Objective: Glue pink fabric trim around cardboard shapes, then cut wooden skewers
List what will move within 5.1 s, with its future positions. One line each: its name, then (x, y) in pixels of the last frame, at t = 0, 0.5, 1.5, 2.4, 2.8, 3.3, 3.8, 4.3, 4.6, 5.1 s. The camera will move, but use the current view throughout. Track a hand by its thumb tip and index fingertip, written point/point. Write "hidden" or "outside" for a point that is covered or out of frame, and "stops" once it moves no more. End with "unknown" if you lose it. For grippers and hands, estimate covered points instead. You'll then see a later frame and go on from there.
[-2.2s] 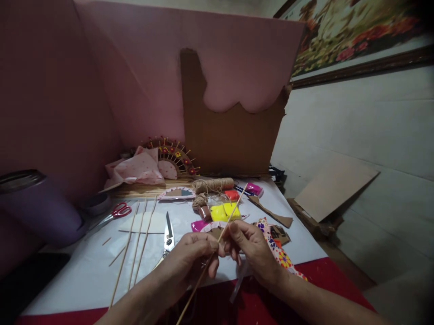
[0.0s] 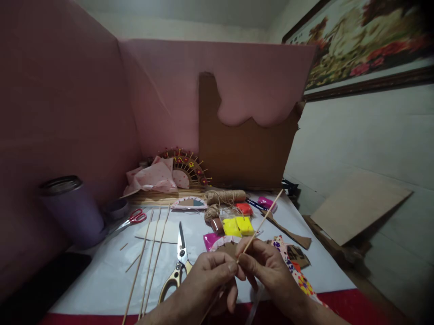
wooden skewer: (241, 255) (238, 220) (214, 174) (213, 176) stops
left hand: (237, 258)/(242, 277) (218, 233)/(216, 252) (186, 174)/(184, 170) (189, 181)/(188, 178) (191, 184)/(190, 179) (191, 184)/(190, 180) (190, 185)/(189, 180) (191, 184)/(190, 179) (184, 175)/(181, 171) (181, 173)/(178, 171)
right hand: (240, 250)/(239, 257) (251, 203)/(254, 208) (229, 167)/(227, 168) (226, 168)/(225, 169) (222, 172)/(222, 173) (212, 177)/(212, 176) (210, 180)/(210, 179) stops

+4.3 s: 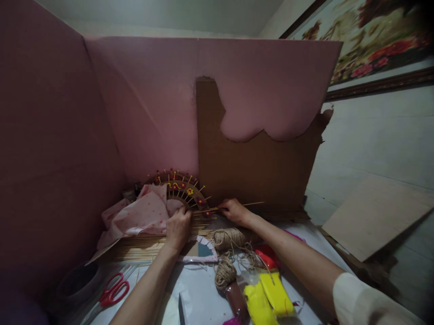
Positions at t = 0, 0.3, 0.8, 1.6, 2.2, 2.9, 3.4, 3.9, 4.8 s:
wooden skewer: (220, 209) (219, 209) (219, 209) (226, 210) (257, 264) (262, 289) (180, 258) (156, 261) (158, 263)
gold-handled scissors: (182, 311) (182, 311) (182, 311) (182, 311) (182, 311) (182, 311) (182, 311) (182, 311) outside
left hand: (193, 218)/(191, 211) (183, 208)/(179, 203) (179, 207)/(175, 204) (180, 205)/(179, 201) (251, 269)/(255, 273) (239, 303)/(239, 316) (146, 296)/(139, 293) (108, 314)/(106, 311) (143, 303)/(140, 296)

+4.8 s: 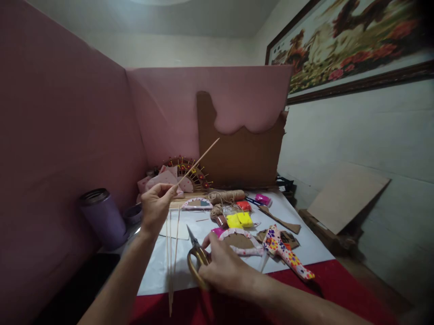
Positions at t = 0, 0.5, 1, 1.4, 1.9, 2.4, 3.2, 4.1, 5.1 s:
wooden skewer: (184, 177) (189, 181) (217, 202) (217, 209) stops
gold-handled scissors: (198, 252) (232, 224) (232, 232) (236, 236) (236, 238) (237, 238) stops
left hand: (180, 187)/(177, 189) (187, 193)/(185, 198) (215, 207)/(209, 215) (216, 211)/(210, 220) (215, 213)/(211, 221) (216, 213)/(211, 221) (218, 217)/(213, 223) stops
right hand: (208, 270)/(203, 249) (231, 230)/(224, 226) (233, 241)/(235, 235) (232, 244)/(235, 236) (233, 246)/(234, 239) (230, 252)/(235, 240) (230, 249)/(236, 240) stops

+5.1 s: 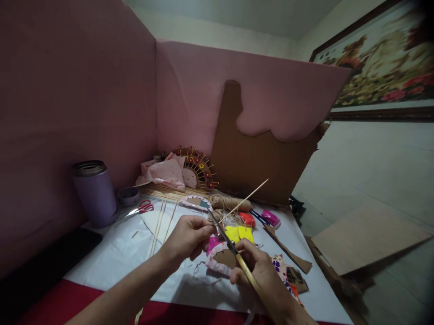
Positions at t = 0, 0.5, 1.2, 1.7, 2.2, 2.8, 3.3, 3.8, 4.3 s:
right hand: (224, 276)/(236, 262) (224, 281)/(233, 266) (224, 286)/(232, 268) (227, 280)/(234, 264) (224, 281)/(236, 265) (223, 287)/(235, 267) (224, 286)/(234, 268) (226, 277)/(236, 265) (228, 279)/(236, 263)

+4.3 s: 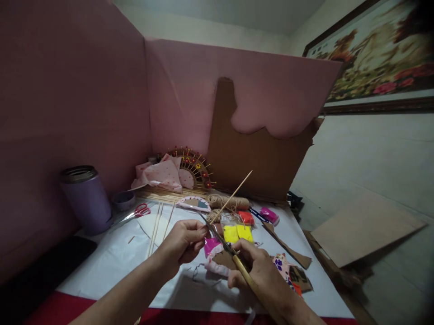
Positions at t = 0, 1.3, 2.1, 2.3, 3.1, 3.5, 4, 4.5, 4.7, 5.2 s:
wooden skewer: (210, 224) (198, 198) (216, 230) (214, 231) (215, 236) stops
gold-handled scissors: (231, 250) (205, 282) (184, 288) stops
left hand: (211, 232)/(203, 237) (192, 209)/(191, 219) (207, 238)/(209, 244) (207, 238)/(206, 242) (209, 237)/(209, 242) (209, 238)/(207, 245) (209, 238)/(205, 247) (207, 238)/(202, 249) (207, 237)/(203, 249) (211, 239)/(211, 249)
right hand: (227, 281)/(235, 264) (226, 297)/(212, 280) (221, 236)/(215, 224) (220, 235)/(216, 234) (222, 235)/(221, 241) (222, 236)/(222, 242) (221, 238)/(221, 246) (220, 239)/(224, 251) (219, 237)/(223, 248) (220, 237)/(221, 247)

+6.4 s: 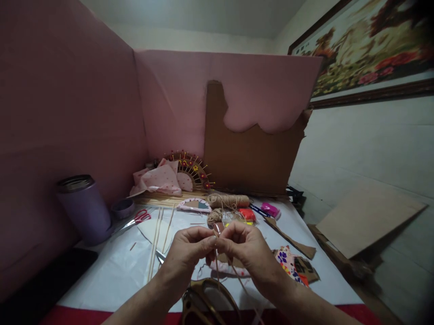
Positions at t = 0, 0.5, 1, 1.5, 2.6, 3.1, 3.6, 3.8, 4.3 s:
wooden skewer: (218, 244) (218, 248) (221, 263) (217, 252) (220, 237) (211, 220) (223, 240) (227, 235) (229, 229)
left hand: (220, 238)/(218, 243) (216, 231)/(214, 237) (215, 230)/(213, 236) (206, 222)/(202, 225) (209, 229)/(213, 224) (217, 232)/(218, 244) (228, 245)/(234, 258) (224, 245)/(237, 258) (205, 225)/(233, 243)
right hand: (213, 240)/(224, 244) (212, 240)/(218, 250) (212, 242)/(217, 252) (210, 254)/(217, 260) (237, 240)/(234, 248) (230, 224)/(227, 232) (220, 225)/(228, 241) (223, 221)/(231, 236) (226, 223)/(233, 240)

